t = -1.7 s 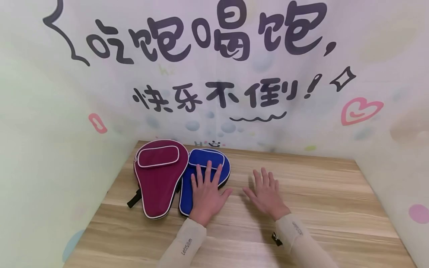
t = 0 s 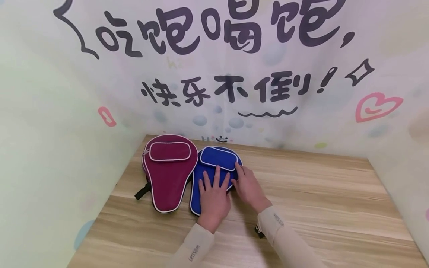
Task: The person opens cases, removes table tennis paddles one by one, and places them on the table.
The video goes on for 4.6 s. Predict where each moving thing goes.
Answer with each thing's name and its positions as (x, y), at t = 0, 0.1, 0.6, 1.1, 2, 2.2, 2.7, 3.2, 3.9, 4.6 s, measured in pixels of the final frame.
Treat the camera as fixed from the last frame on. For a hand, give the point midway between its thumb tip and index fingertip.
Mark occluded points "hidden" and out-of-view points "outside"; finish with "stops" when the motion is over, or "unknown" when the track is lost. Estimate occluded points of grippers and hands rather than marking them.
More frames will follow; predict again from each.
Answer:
blue paddle case: (216, 177) (218, 178) (228, 185) (240, 196) (249, 203) (249, 203) (249, 203) (248, 204) stops
right hand: (233, 171) (235, 172) (247, 179) (262, 189) (273, 194) (271, 190) (256, 165) (233, 164) (222, 169) (225, 171)

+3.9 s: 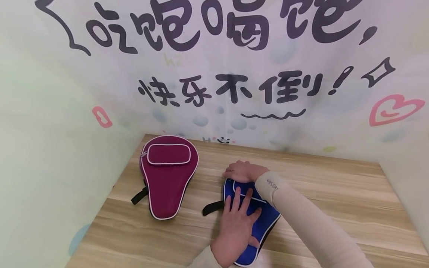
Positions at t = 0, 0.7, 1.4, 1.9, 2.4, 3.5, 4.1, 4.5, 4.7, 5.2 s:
blue paddle case: (249, 212) (248, 213) (249, 213) (251, 211) (252, 210) (252, 210) (251, 205) (250, 201) stops
left hand: (260, 228) (260, 228) (260, 228) (260, 228) (260, 227) (260, 224) (260, 213) unknown
right hand: (224, 172) (227, 174) (228, 174) (243, 170) (262, 175) (281, 189) (283, 202) (282, 210) (279, 217) (263, 245)

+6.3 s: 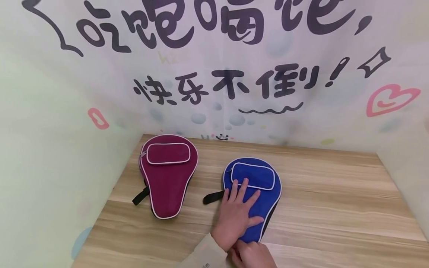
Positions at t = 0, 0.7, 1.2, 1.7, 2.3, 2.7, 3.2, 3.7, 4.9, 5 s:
blue paddle case: (251, 197) (251, 198) (251, 198) (251, 198) (250, 197) (245, 195) (234, 197) (226, 197) stops
right hand: (231, 254) (274, 201) (276, 200) (276, 202) (275, 203) (274, 203) (275, 203) (275, 203) (250, 216) (248, 218)

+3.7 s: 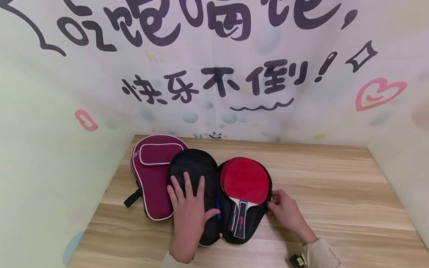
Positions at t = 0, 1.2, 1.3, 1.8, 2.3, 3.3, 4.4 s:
bright red paddle with blue-striped handle: (243, 189) (243, 189) (245, 189) (245, 188) (247, 186) (321, 166) (359, 171)
right hand: (268, 199) (244, 214) (242, 215) (237, 220) (257, 210) (333, 190) (368, 192)

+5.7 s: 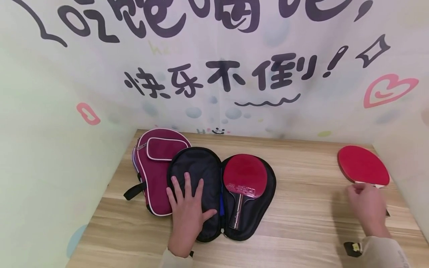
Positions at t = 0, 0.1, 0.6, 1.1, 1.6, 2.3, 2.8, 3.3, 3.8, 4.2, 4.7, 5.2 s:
dark red paddle with brown handle: (244, 184) (244, 184) (244, 184) (244, 184) (246, 183) (248, 183) (253, 182) (263, 176) (319, 164) (324, 168) (321, 168) (317, 167)
right hand: (351, 188) (333, 188) (255, 206) (237, 219) (236, 223) (253, 216) (259, 204) (277, 202) (322, 189) (328, 191) (322, 191) (319, 192)

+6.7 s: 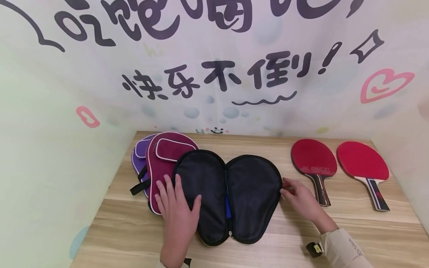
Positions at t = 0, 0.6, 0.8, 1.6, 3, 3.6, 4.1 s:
blue paddle case: (229, 196) (230, 195) (235, 194) (250, 192) (248, 194) stops
left hand: (190, 185) (196, 183) (208, 181) (249, 206) (246, 205) (193, 176) (175, 178)
right hand: (281, 184) (280, 185) (279, 184) (282, 180) (278, 174) (230, 152) (202, 144)

